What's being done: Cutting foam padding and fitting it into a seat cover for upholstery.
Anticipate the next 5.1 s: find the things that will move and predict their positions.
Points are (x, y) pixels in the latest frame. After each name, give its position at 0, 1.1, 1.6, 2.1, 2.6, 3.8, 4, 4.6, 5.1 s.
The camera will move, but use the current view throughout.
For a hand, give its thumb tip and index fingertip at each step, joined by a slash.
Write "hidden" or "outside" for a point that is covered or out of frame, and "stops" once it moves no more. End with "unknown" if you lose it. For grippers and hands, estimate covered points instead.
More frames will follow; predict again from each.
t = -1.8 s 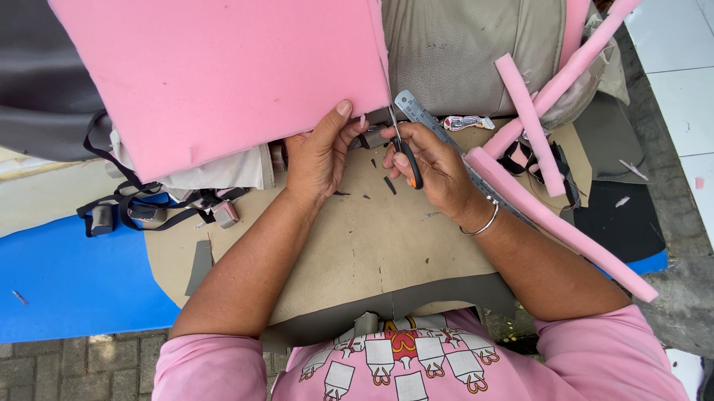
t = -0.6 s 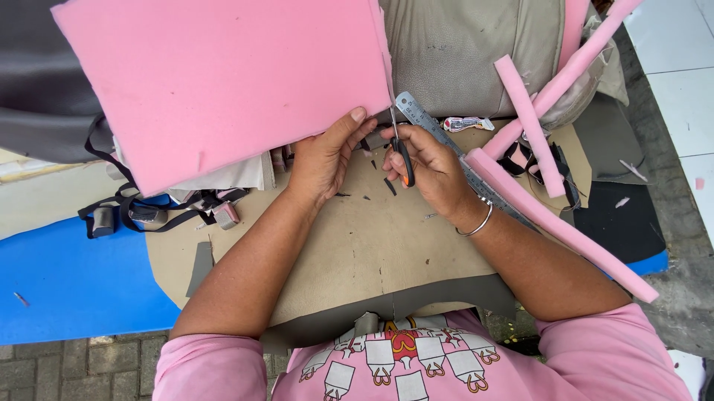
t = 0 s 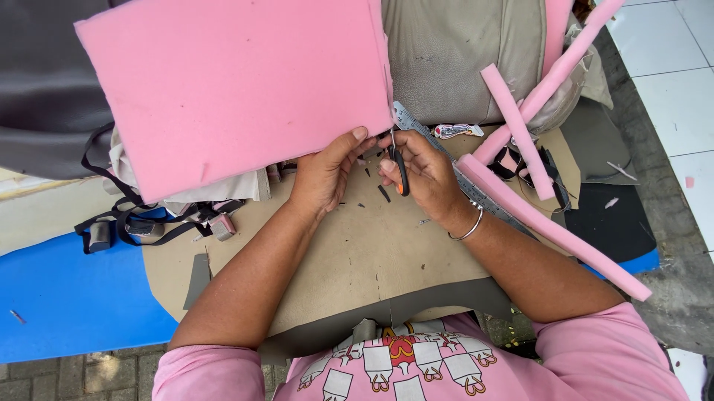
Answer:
pink rectangular foam sheet: (245, 80) (255, 74) (253, 77) (254, 75) (253, 75) (283, 79) (293, 79) (293, 84) (288, 87)
scissors with black and orange handles: (396, 147) (407, 139) (410, 136) (416, 126) (425, 117) (436, 107) (437, 104) (442, 99) (450, 97)
left hand: (366, 126)/(355, 115) (382, 133)/(370, 119) (393, 141)/(381, 125) (398, 144)/(377, 126) (402, 147)/(390, 134) (408, 158)/(391, 137) (409, 159)/(396, 137) (412, 160)/(402, 145) (414, 162)/(404, 153)
right hand: (384, 164)/(382, 146) (390, 155)/(391, 142) (397, 148)/(396, 136) (402, 141)/(402, 131) (410, 129)/(414, 109) (424, 116)/(424, 105) (425, 112)/(425, 101) (433, 110)/(432, 101) (436, 106)/(435, 102)

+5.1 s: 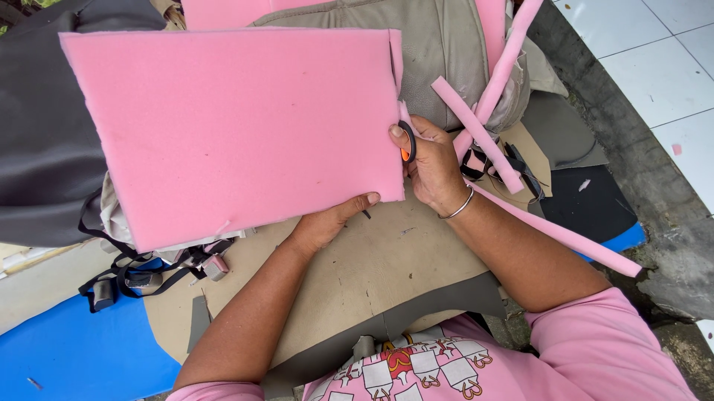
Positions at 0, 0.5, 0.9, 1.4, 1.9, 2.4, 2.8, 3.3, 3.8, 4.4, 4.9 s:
pink rectangular foam sheet: (248, 131) (256, 131) (272, 124) (285, 122) (287, 117) (306, 72) (303, 90) (294, 108) (281, 113) (329, 80) (254, 76)
scissors with black and orange handles: (400, 114) (407, 108) (415, 101) (414, 100) (421, 94) (447, 76) (423, 94) (413, 104) (399, 117) (448, 100) (414, 101)
left hand: (374, 179)/(368, 171) (379, 183)/(373, 175) (381, 191)/(377, 181) (379, 189)/(374, 174) (372, 193)/(365, 170) (321, 179)/(317, 159) (298, 148)/(271, 131) (281, 142)/(223, 133) (349, 178)/(366, 177) (307, 156)/(270, 122) (278, 143)/(248, 123)
right hand: (389, 125)/(389, 120) (398, 122)/(403, 119) (405, 107)/(407, 109) (404, 106)/(404, 104) (412, 100)/(411, 99) (429, 97)/(434, 78) (404, 118)/(413, 86) (396, 130)/(406, 95) (385, 143)/(389, 108) (417, 126)/(435, 90) (407, 113)/(398, 95)

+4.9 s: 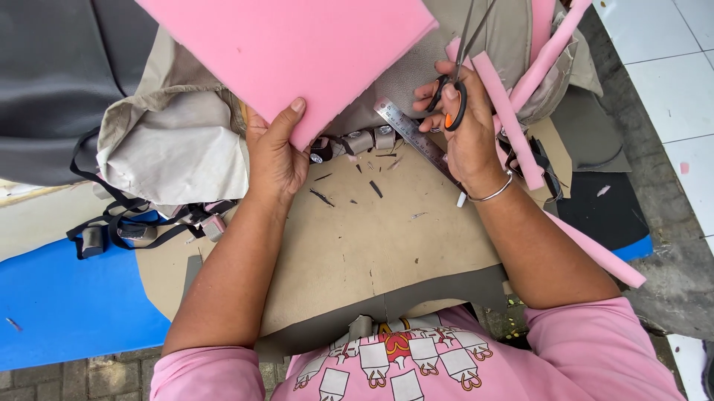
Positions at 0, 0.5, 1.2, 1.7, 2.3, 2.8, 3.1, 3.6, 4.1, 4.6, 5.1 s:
pink rectangular foam sheet: (284, 22) (286, 44) (309, 88) (300, 88) (295, 86) (321, 105) (316, 100) (326, 98) (331, 101) (340, 109) (347, 118)
scissors with black and orange handles: (455, 76) (429, 101) (433, 88) (431, 88) (421, 103) (428, 97) (425, 100) (430, 98) (431, 97) (440, 91) (452, 81)
left hand: (302, 102)/(269, 77) (379, 141)/(368, 119) (409, 34)/outside (410, 6)/(387, 5) (398, 2)/(385, 3) (389, 0)/(377, 6) outside outside outside/(373, 2) (398, 8)/(387, 11) (435, 37)/(432, 33)
right hand: (448, 88)/(438, 67) (417, 110)/(410, 93) (421, 103)/(422, 80) (423, 104)/(414, 85) (411, 127)/(410, 93) (417, 124)/(417, 93) (416, 129)/(418, 92) (418, 126)/(427, 93) (419, 126)/(430, 90) (428, 119)/(435, 83) (435, 108)/(451, 71)

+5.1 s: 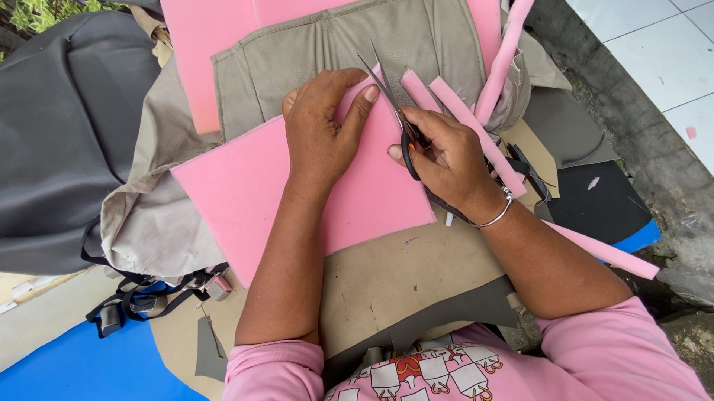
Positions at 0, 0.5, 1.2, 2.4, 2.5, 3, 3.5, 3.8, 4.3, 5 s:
pink rectangular foam sheet: (307, 176) (308, 185) (302, 183) (296, 180) (296, 180) (295, 180) (296, 182) (295, 181) (296, 184) (285, 175)
scissors with black and orange handles: (402, 120) (402, 125) (397, 127) (391, 125) (390, 125) (390, 129) (394, 123) (391, 133) (395, 130) (386, 136)
left hand: (371, 89)/(370, 84) (366, 87)/(368, 91) (367, 90)/(367, 93) (349, 90)/(352, 84) (351, 90)/(351, 87) (351, 91)/(350, 92) (345, 89)/(346, 88) (344, 87)/(344, 90) (344, 87)/(345, 90) (314, 74)/(317, 68)
right hand: (392, 147)/(399, 111) (393, 151)/(396, 116) (386, 151)/(393, 125) (386, 150)/(390, 116) (386, 150)/(391, 118) (390, 151)/(390, 124) (389, 155)/(390, 116) (383, 160)/(387, 129) (384, 157)/(388, 126) (381, 164)/(384, 132)

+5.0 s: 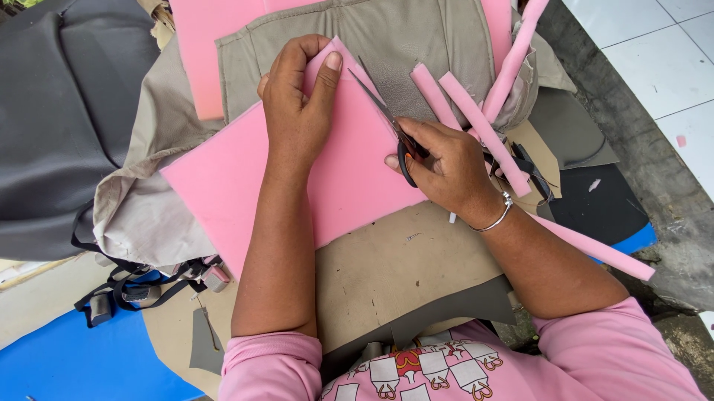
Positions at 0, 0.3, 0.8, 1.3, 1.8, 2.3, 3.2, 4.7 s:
pink rectangular foam sheet: (295, 163) (295, 161) (290, 159) (292, 159) (291, 163) (290, 163) (289, 163) (317, 92)
scissors with black and orange handles: (397, 127) (398, 128) (396, 131) (397, 134) (395, 127) (411, 124) (403, 133) (453, 83)
left hand: (331, 59)/(332, 53) (330, 58)/(332, 51) (316, 50)/(316, 47) (316, 49)/(315, 45) (328, 55)/(328, 55) (318, 53)/(320, 51) (321, 53)/(322, 53) (426, 145)/(425, 115)
right hand: (391, 156)/(396, 123) (390, 154)/(397, 130) (389, 162)/(394, 122) (397, 154)/(397, 127) (385, 157)/(394, 126) (399, 151)/(396, 116) (393, 159)/(394, 133) (431, 107)/(442, 101)

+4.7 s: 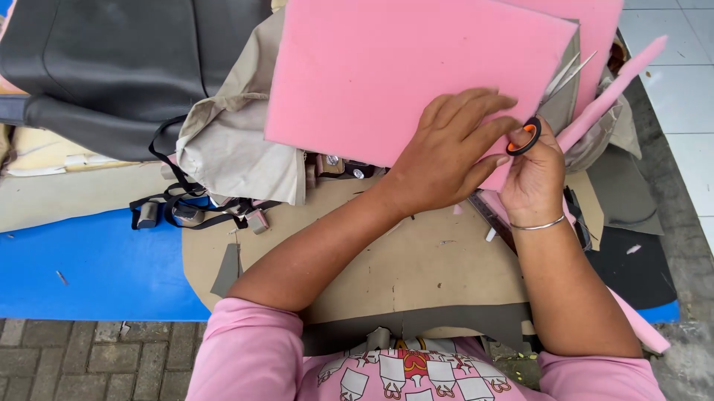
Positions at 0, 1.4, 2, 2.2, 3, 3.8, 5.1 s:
pink rectangular foam sheet: (415, 80) (400, 150) (405, 155) (404, 157) (400, 163) (381, 186) (337, 81)
scissors with black and orange handles: (538, 109) (500, 116) (499, 118) (494, 120) (502, 115) (507, 113) (518, 121)
left hand: (502, 153)/(511, 126) (365, 129)/(364, 102) (370, 134)/(372, 110) (371, 134)/(371, 109) (371, 140)/(371, 109) (348, 130)/(354, 115) (398, 147)/(400, 133)
right hand: (510, 125)/(521, 123) (494, 127)/(493, 114) (492, 129)/(493, 108) (486, 131)/(492, 109) (491, 125)/(494, 110) (508, 126)/(491, 112) (503, 128)/(511, 106)

